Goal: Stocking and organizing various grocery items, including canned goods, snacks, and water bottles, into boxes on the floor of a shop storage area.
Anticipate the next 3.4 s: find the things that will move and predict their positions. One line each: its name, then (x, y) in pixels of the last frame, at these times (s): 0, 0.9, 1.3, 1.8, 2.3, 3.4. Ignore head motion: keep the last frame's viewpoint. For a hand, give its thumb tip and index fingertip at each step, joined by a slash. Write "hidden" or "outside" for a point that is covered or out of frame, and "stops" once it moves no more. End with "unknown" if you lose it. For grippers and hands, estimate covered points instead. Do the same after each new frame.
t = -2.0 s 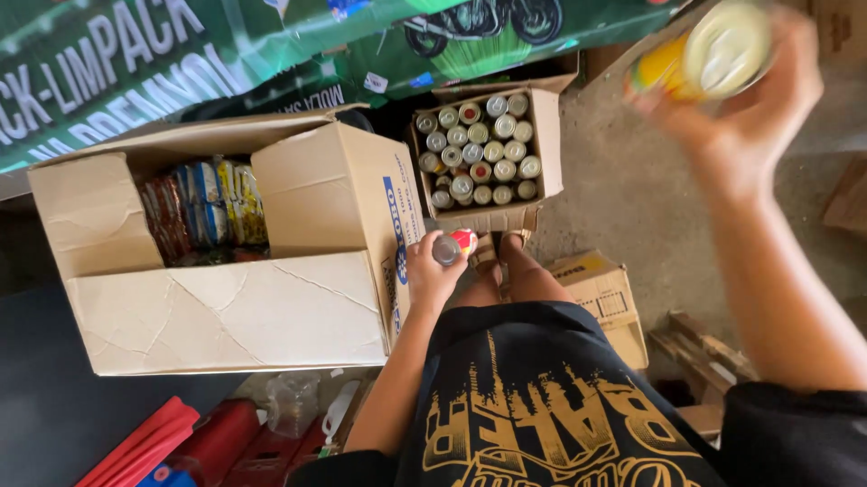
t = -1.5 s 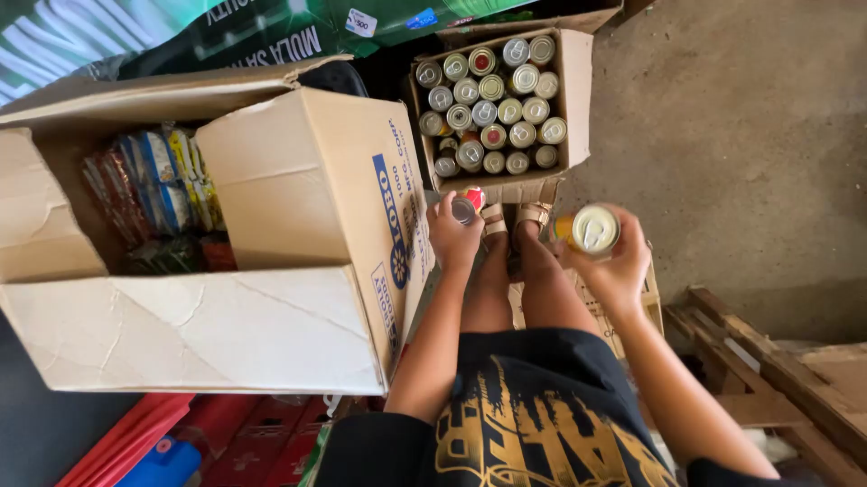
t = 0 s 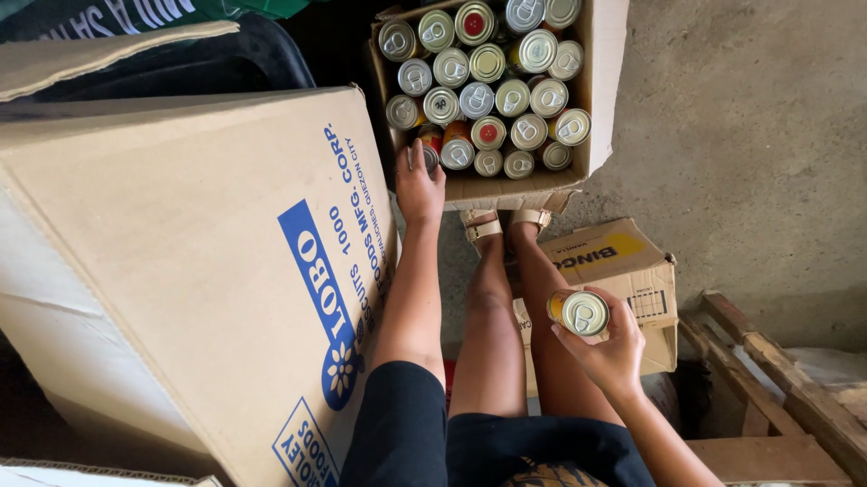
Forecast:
small red-labeled can: (425, 150) (429, 153) (437, 184) stops
yellow-labeled pull-tab can: (578, 313) (574, 310) (575, 290) (561, 220) (570, 176) (573, 177)
left hand: (438, 167)/(416, 138) (438, 165)/(422, 135) (544, 248)/(533, 212) (570, 241)/(557, 196) (572, 197)/(571, 155) (523, 277)/(504, 243)
right hand: (558, 324)/(589, 291) (554, 321)/(585, 290) (558, 303)/(592, 270) (565, 272)/(585, 236) (568, 304)/(579, 279) (572, 329)/(578, 309)

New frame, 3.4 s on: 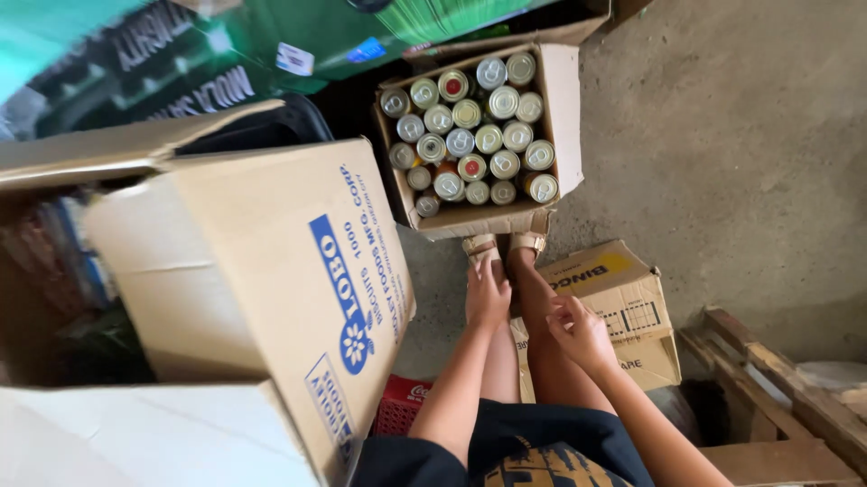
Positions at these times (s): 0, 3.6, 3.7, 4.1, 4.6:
blue and white Angel carton: hidden hidden hidden (579, 303) (526, 312)
left hand: (507, 280)/(488, 252) (457, 280)/(448, 261) (465, 278)/(454, 256) (544, 349)/(486, 238) (535, 343)/(529, 294)

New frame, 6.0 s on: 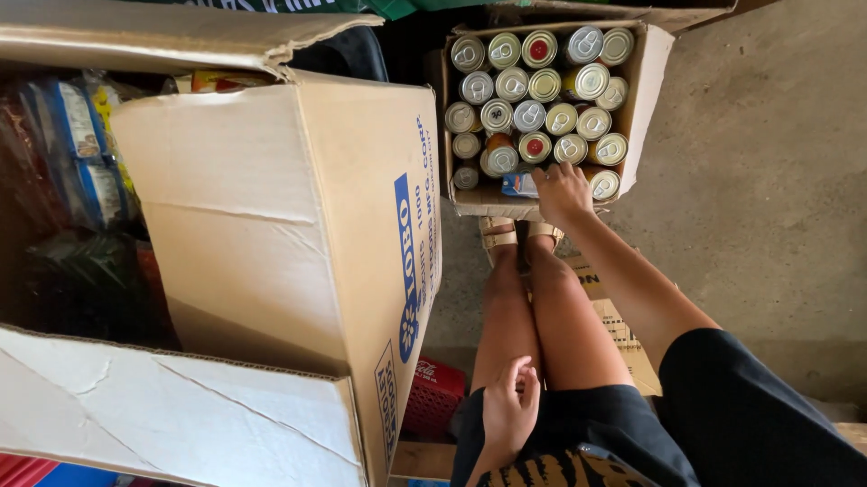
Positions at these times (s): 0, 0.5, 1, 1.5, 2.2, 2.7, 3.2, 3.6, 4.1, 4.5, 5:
blue and white Angel carton: (531, 185) (514, 217) stops
large Lobo cardboard box: (183, 237) (183, 237) (183, 237) (183, 237) (183, 237) (183, 237) (126, 188) (95, 243) (88, 289) (128, 256) (166, 187)
left hand: (531, 370)/(528, 357) (533, 373)/(526, 359) (545, 395)/(517, 358) (479, 469)/(461, 440) (98, 425)/(55, 413) (159, 277)/(104, 229) (134, 273)/(84, 225) (63, 359)/outside outside outside (179, 467)/(155, 420)
right hand: (551, 191)/(540, 176) (563, 224)/(555, 197) (623, 306)/(620, 279) (609, 281)/(607, 267) (557, 314)/(561, 302) (517, 339)/(524, 329) (524, 317)/(534, 313) (450, 297)/(448, 290) outside/(317, 432) outside/(271, 434) (282, 436)/(254, 411)

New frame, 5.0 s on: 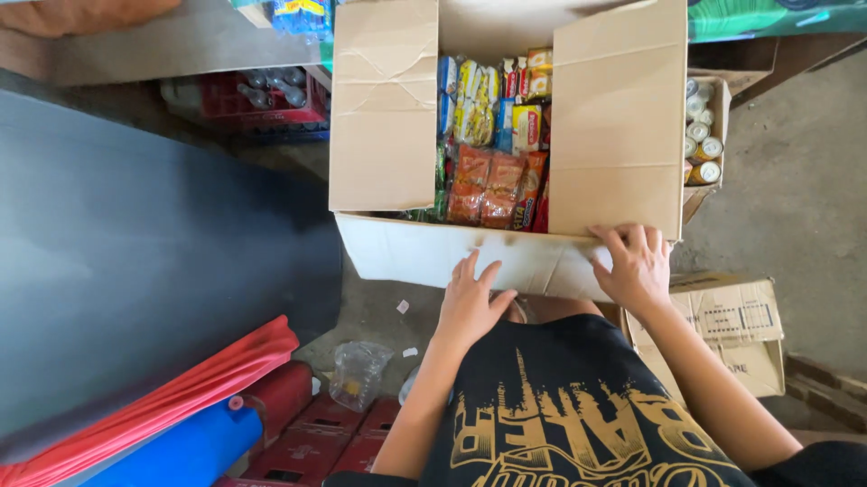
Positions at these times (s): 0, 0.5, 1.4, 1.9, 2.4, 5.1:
large Lobo cardboard box: (505, 135) (490, 143) (505, 113) (519, 110) (547, 132) (544, 147)
left hand: (513, 298)/(498, 264) (470, 238)/(452, 219) (401, 179)/(374, 134) (248, 165)/(225, 133) (338, 182)/(306, 170) (347, 159)/(333, 157)
right hand: (594, 260)/(593, 227) (512, 215)/(513, 201) (623, 169)/(633, 169) unknown

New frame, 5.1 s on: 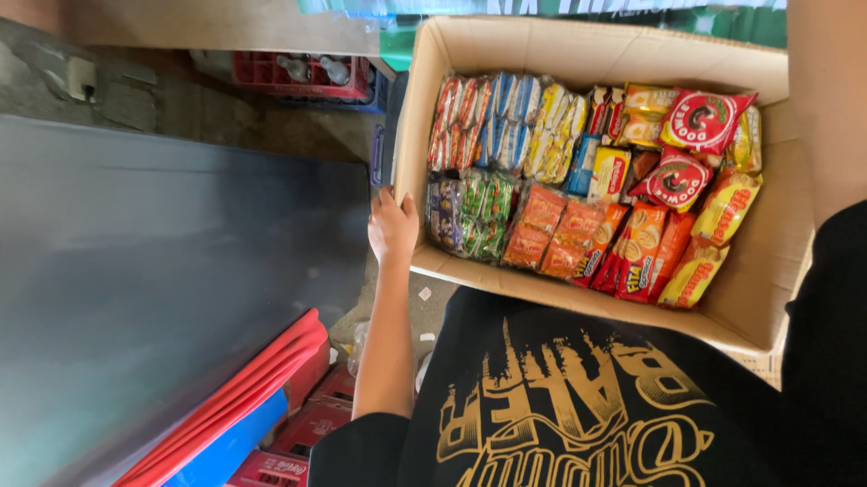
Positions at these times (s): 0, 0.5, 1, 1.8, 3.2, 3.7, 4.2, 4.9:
brown sauce bottle with red cap and yellow label: hidden hidden (507, 218) (507, 101) hidden hidden (483, 88) (483, 88)
left hand: (408, 196)/(391, 190) (408, 202)/(385, 192) (472, 238)/(454, 185) (486, 109)/(502, 81) unknown

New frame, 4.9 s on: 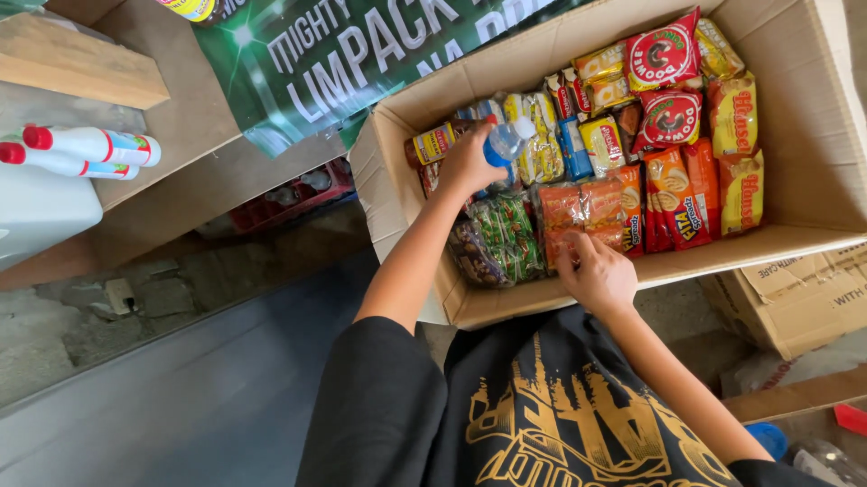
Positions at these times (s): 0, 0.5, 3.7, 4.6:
clear water bottle with blue label: (499, 146) (468, 169) (470, 162) (470, 162)
left hand: (504, 173)/(493, 126) (488, 182)/(489, 137) unknown
right hand: (563, 248)/(568, 237) (563, 248)/(570, 246) (635, 229)/(633, 225) (597, 247)/(596, 236)

